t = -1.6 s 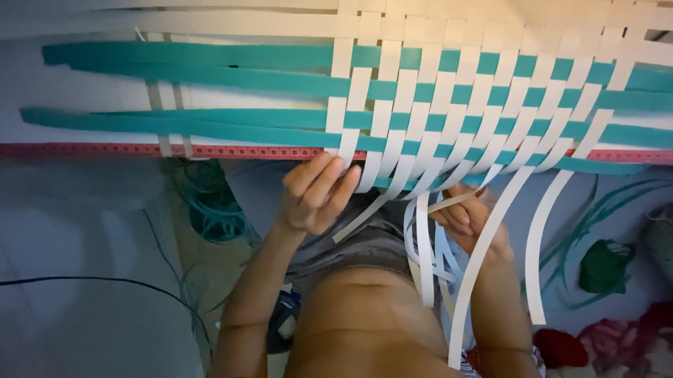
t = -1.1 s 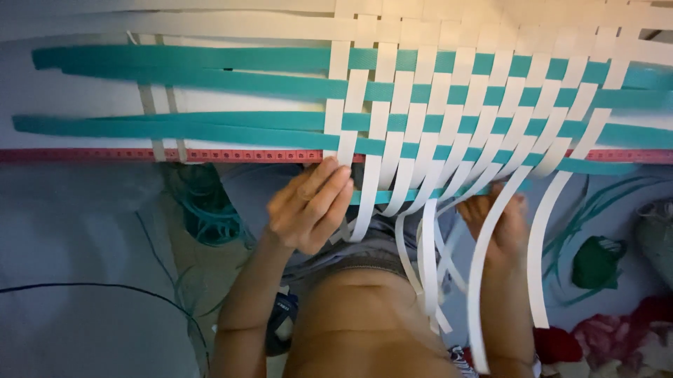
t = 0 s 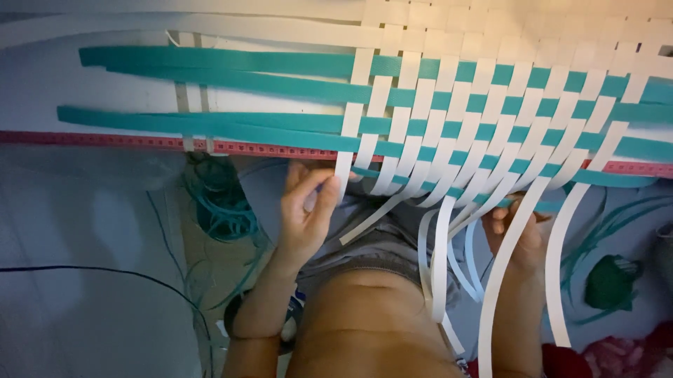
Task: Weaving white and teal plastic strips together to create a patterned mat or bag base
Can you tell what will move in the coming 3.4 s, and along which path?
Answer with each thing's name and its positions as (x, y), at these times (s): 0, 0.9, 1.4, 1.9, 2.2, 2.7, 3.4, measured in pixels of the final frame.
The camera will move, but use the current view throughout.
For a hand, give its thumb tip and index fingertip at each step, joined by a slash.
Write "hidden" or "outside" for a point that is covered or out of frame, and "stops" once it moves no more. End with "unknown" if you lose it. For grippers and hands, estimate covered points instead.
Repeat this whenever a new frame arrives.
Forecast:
teal plastic strip: (463, 196) (427, 182) (420, 171) (423, 174) (432, 169) (417, 170) (409, 163)
bunch of white plastic strips: (442, 189) (426, 188) stops
left hand: (335, 182)/(345, 183) (271, 182)/(280, 180) (201, 160)/(214, 157) (190, 146)/(205, 154) (184, 155)/(182, 147) (189, 135)/(177, 146) (155, 133)/(87, 133)
right hand: (536, 203)/(508, 210) (590, 198)/(583, 198) (618, 186)/(607, 204) outside/(654, 215) outside outside (642, 185)/(622, 186)

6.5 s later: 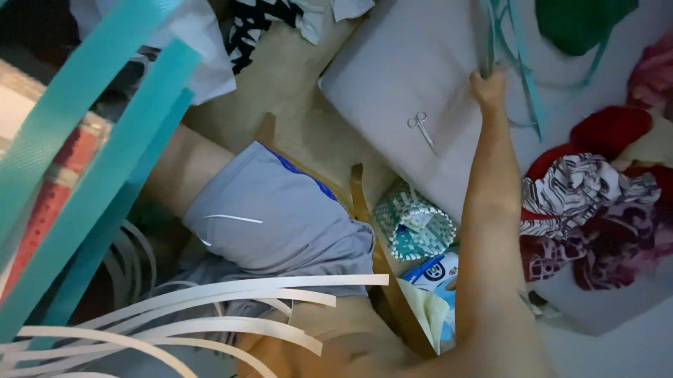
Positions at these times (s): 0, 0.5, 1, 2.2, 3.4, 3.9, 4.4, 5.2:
teal plastic strip: (490, 58) (424, 88) outside outside (230, 250) (196, 299) (169, 287) (179, 267)
right hand: (477, 68)/(477, 71) (421, 85)/(424, 89) outside outside/(271, 369) (235, 245)/(243, 250) (200, 295)/(205, 299) (170, 283)/(179, 286) (159, 265)/(185, 260)

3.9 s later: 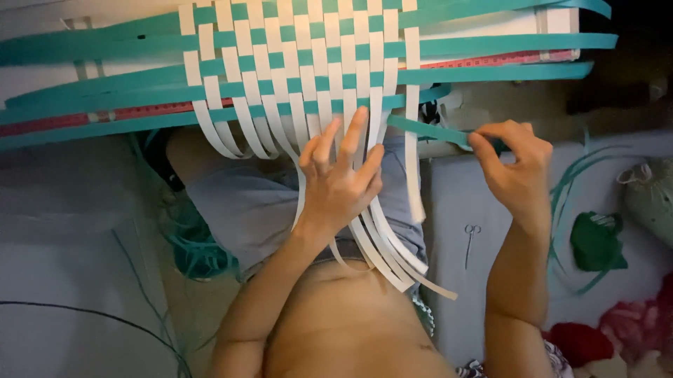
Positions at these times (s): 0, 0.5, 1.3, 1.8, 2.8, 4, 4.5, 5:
teal plastic strip: (463, 138) (443, 123) (426, 127) (421, 126) (428, 144) (418, 137) (410, 136) (402, 142)
left hand: (371, 154)/(379, 149) (371, 153)/(379, 144) (369, 133)/(371, 136) (372, 148)/(364, 156) (354, 155)/(356, 157) (356, 154)/(358, 155) (337, 142)/(339, 135) (335, 135)/(337, 139)
right hand: (474, 136)/(474, 140) (453, 120)/(451, 126) (428, 113)/(429, 128) (418, 114)/(419, 126) (437, 139)/(438, 144) (429, 128)/(425, 139) (419, 126)/(415, 140) (409, 130)/(408, 146)

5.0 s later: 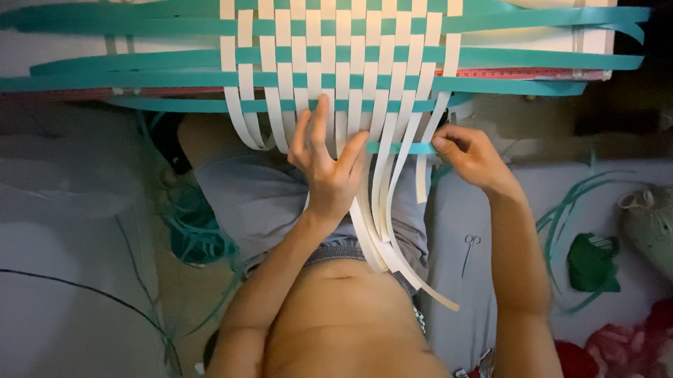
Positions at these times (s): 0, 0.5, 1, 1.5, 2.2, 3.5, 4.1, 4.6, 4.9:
teal plastic strip: (424, 148) (428, 145) (425, 145) (428, 142) (426, 140) (400, 136) stops
left hand: (360, 134)/(362, 139) (363, 142)/(356, 143) (363, 134)/(362, 143) (354, 129)/(360, 129) (360, 144)/(369, 141) (320, 141)/(343, 137) (336, 144)/(341, 142) (337, 143)/(336, 140) (330, 139)/(330, 131)
right hand: (433, 137)/(430, 153) (441, 140)/(438, 148) (432, 143)/(441, 148) (436, 141)/(446, 147) (435, 136)/(448, 146) (417, 129)/(414, 143) (417, 128)/(411, 141) (412, 131)/(417, 132) (412, 133)/(431, 127)

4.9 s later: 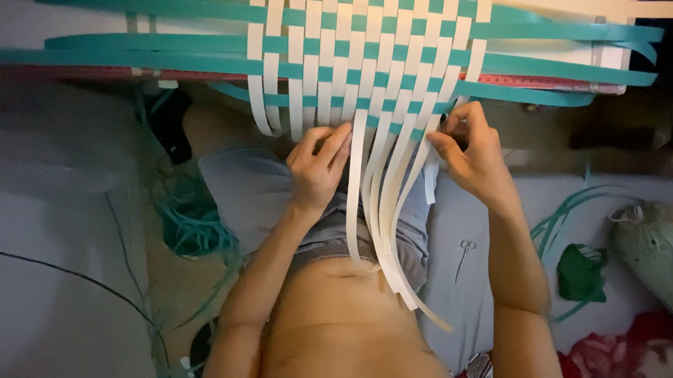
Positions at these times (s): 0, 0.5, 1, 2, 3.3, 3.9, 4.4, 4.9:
teal plastic strip: (416, 134) (414, 141) (413, 143) (418, 142) (395, 141) (395, 140) (395, 139) (392, 133)
left hand: (347, 135)/(349, 127) (350, 128)/(355, 125) (323, 128)/(329, 125) (328, 141)/(331, 158) (308, 132)/(313, 131) (314, 137)/(300, 128) (306, 132)/(298, 124) (297, 133)/(299, 123)
right hand: (429, 135)/(448, 130) (422, 142)/(444, 129) (427, 147)/(435, 148) (438, 147)/(448, 153) (428, 149)/(436, 150) (438, 149)/(440, 153) (440, 147)/(444, 152) (426, 132)/(426, 139)

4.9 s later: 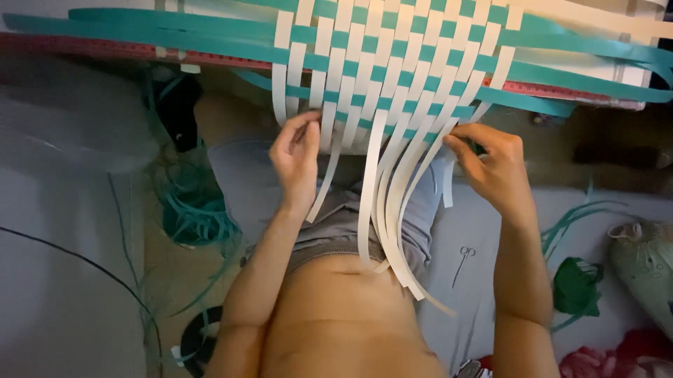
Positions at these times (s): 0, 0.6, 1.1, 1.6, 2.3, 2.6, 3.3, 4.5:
teal plastic strip: (410, 133) (411, 138) (412, 140) (412, 143) (412, 141) (411, 138) (410, 139) (390, 129)
left hand: (315, 127)/(318, 118) (318, 123)/(319, 119) (301, 122)/(304, 117) (304, 126)/(289, 107) (298, 126)/(293, 134) (286, 122)/(297, 135) (287, 113)/(291, 110) (269, 116)/(260, 100)
right hand: (444, 135)/(444, 142) (444, 141)/(450, 141) (457, 156)/(464, 152) (451, 158)/(456, 159) (451, 152)/(456, 152) (443, 149)/(454, 139) (443, 152)/(468, 138) (463, 143)/(484, 130)

